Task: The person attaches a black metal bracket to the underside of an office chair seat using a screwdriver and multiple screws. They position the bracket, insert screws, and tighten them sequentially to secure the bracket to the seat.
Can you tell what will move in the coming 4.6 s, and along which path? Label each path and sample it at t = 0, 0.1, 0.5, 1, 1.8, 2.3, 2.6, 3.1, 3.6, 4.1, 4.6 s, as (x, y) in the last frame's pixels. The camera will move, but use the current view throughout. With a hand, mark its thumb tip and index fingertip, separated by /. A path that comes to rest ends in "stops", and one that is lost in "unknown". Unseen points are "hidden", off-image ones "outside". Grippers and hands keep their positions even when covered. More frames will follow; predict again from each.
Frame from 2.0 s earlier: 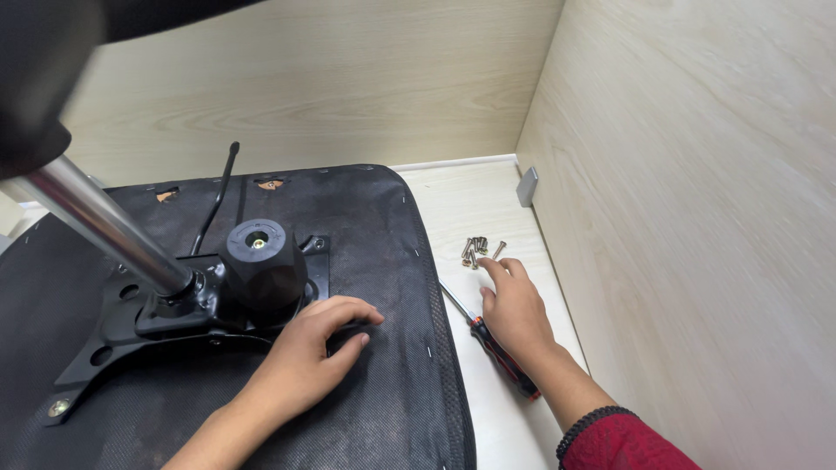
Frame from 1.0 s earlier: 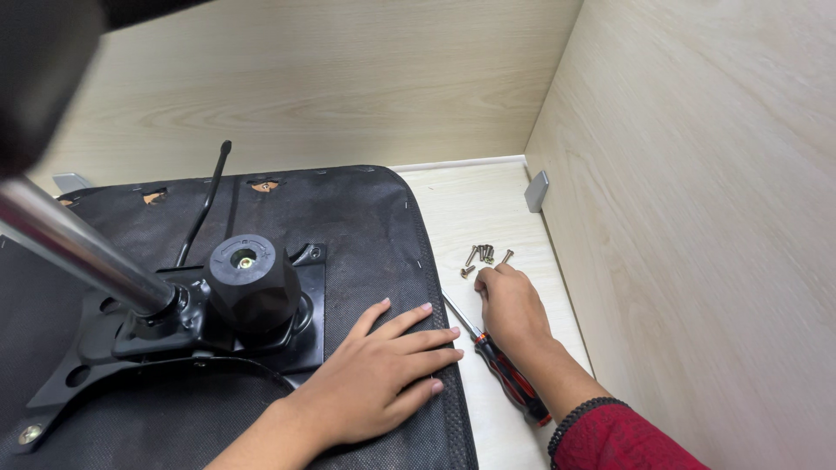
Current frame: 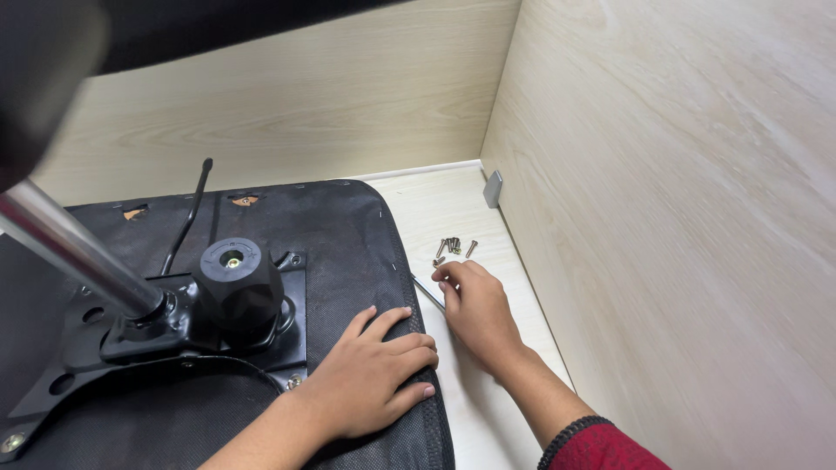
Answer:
small silver screw: hidden hidden (428, 287) (402, 279) (344, 259) (300, 265) (291, 266) stops
left hand: (430, 392)/(430, 365) (430, 395)/(432, 367) (430, 403)/(432, 373) (419, 414)/(430, 381) (334, 335)/(308, 286) (345, 340)/(323, 285) (343, 342)/(329, 295) (344, 342)/(332, 297) (345, 343)/(330, 296) (344, 348)/(329, 297) (327, 332)/(326, 297)
right hand: (445, 283)/(439, 278) (442, 284)/(434, 279) (434, 290)/(429, 286) (409, 277)/(408, 278) (347, 254)/(340, 250) (307, 257)/(304, 243) (293, 259)/(288, 250) (297, 254)/(281, 246) (305, 259)/(286, 246) (316, 273)/(301, 258) (412, 267)/(399, 263)

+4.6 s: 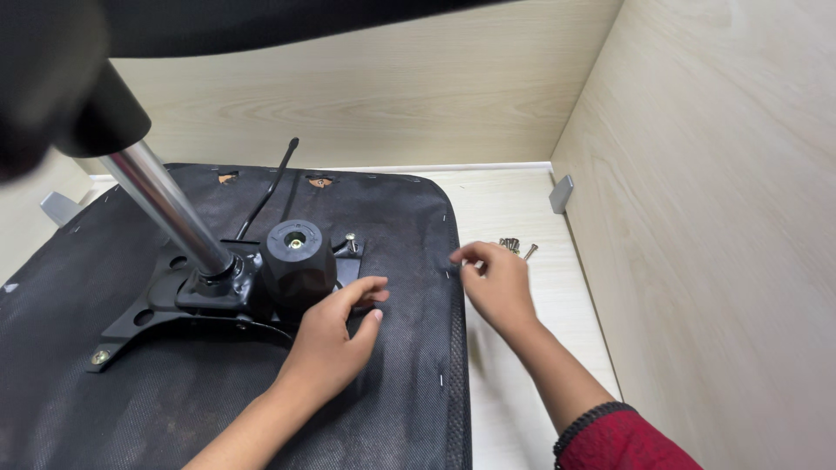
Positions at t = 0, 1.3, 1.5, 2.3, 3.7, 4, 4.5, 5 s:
red and black screwdriver: hidden (467, 233) (453, 203) (478, 180) (392, 178) (387, 177) (382, 173) (368, 172)
left hand: (377, 316)/(381, 282) (263, 220)/(267, 214) (285, 195)/(298, 189) (326, 207)/(323, 206) (318, 208)/(327, 211) (317, 210)/(327, 213) (346, 204)/(348, 197) (379, 176)/(365, 152)
right hand: (469, 265)/(456, 259) (488, 243)/(491, 227) (481, 212)/(486, 196) (514, 164)/(531, 150) (395, 155)/(412, 127) (390, 154)/(405, 125) (379, 152)/(398, 120) (358, 147)/(376, 116)

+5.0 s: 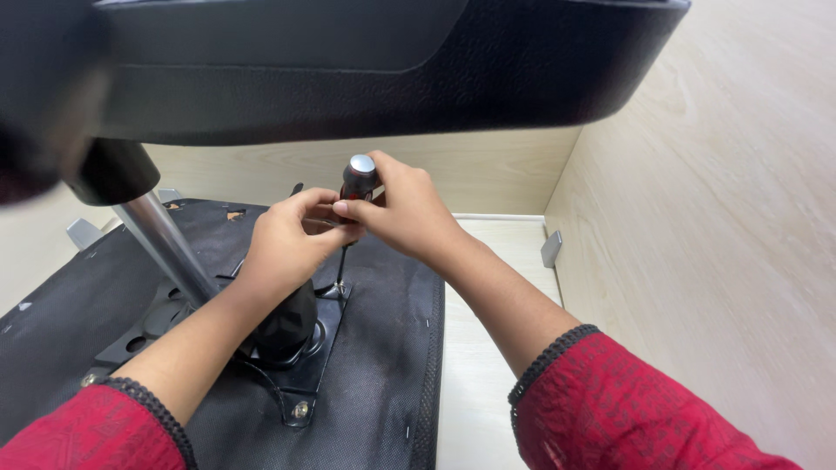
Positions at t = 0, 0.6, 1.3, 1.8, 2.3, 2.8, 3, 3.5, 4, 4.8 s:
red and black screwdriver: (350, 225) (343, 228) (343, 231) (337, 232) (329, 231) (336, 237) (341, 236) (340, 238) (345, 234) (337, 232)
left hand: (357, 230)/(348, 207) (345, 229)/(346, 212) (342, 226)/(347, 211) (343, 234)/(341, 210) (342, 237)/(344, 223) (340, 250)/(342, 229) (343, 244)/(344, 216) (335, 248)/(345, 218) (337, 237)/(347, 210) (336, 229)/(342, 221)
right hand: (338, 205)/(358, 179) (322, 217)/(344, 191) (325, 214)/(352, 171) (312, 217)/(332, 168) (305, 207)/(324, 166) (323, 234)/(337, 186) (330, 256)/(308, 189) (320, 240)/(326, 193) (317, 220)/(346, 184) (298, 209)/(334, 164)

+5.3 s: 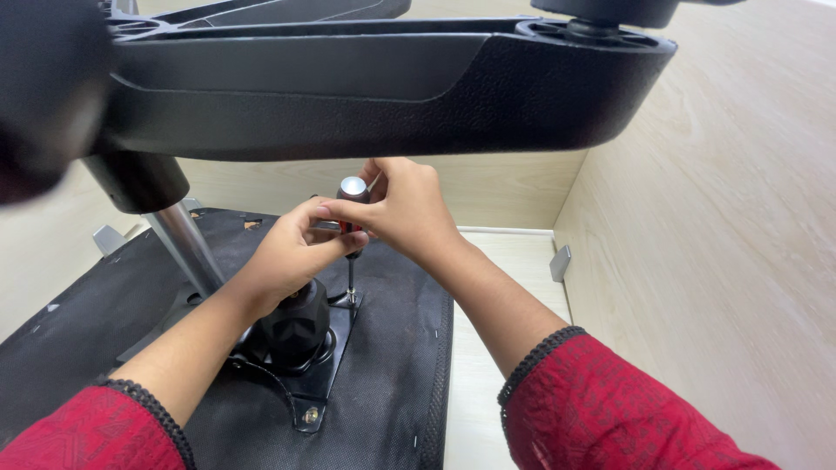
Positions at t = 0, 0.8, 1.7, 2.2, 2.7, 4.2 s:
left hand: (357, 235)/(359, 219) (351, 233)/(362, 222) (352, 225)/(343, 203) (363, 242)/(357, 221) (351, 227)/(351, 210) (359, 220)/(345, 207)
right hand: (321, 209)/(362, 194) (324, 218)/(344, 185) (342, 219)/(341, 167) (351, 220)/(344, 182) (343, 211)/(349, 177) (322, 195)/(351, 168)

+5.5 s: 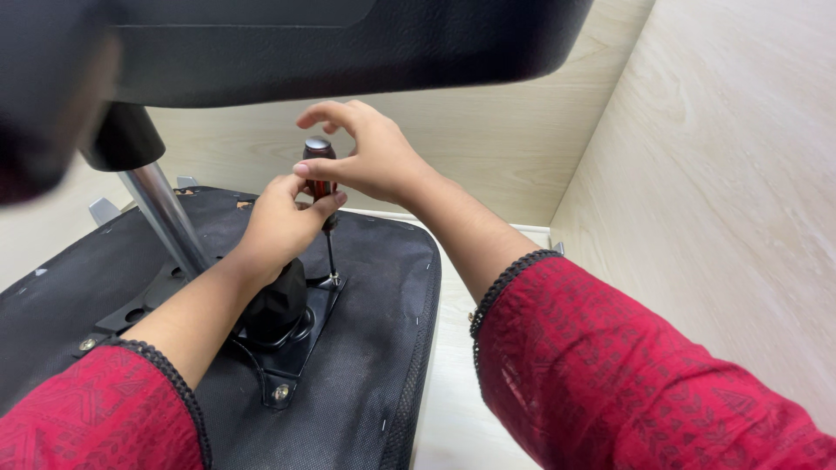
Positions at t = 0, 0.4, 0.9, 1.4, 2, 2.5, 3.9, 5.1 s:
left hand: (343, 194)/(331, 193) (343, 194)/(318, 180) (340, 200)/(328, 195) (335, 191)/(319, 183) (340, 188)/(317, 171) (333, 191)/(316, 171) (341, 201)/(325, 192) (344, 195)/(338, 191)
right hand: (291, 167)/(291, 115) (315, 165)/(334, 138) (317, 168)/(306, 130) (322, 168)/(290, 136) (309, 152)/(302, 123) (317, 153)/(300, 131) (297, 172)/(323, 145) (303, 166)/(346, 145)

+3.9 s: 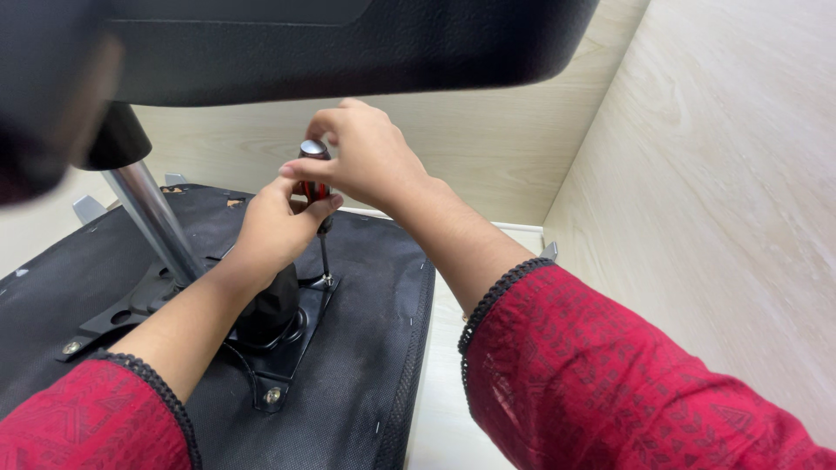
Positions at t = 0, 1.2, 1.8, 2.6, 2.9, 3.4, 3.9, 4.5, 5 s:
left hand: (337, 202)/(321, 193) (340, 197)/(334, 192) (339, 196)/(327, 187) (333, 187)/(332, 167) (340, 196)/(324, 175) (329, 184)/(316, 157) (329, 188)/(322, 160) (325, 185)/(317, 162) (327, 183)/(312, 163)
right hand: (292, 173)/(319, 145) (298, 167)/(343, 145) (294, 167)/(305, 135) (318, 164)/(310, 132) (302, 169)/(324, 145) (318, 170)/(326, 145) (322, 165)/(311, 143) (307, 170)/(309, 142) (309, 164)/(300, 144)

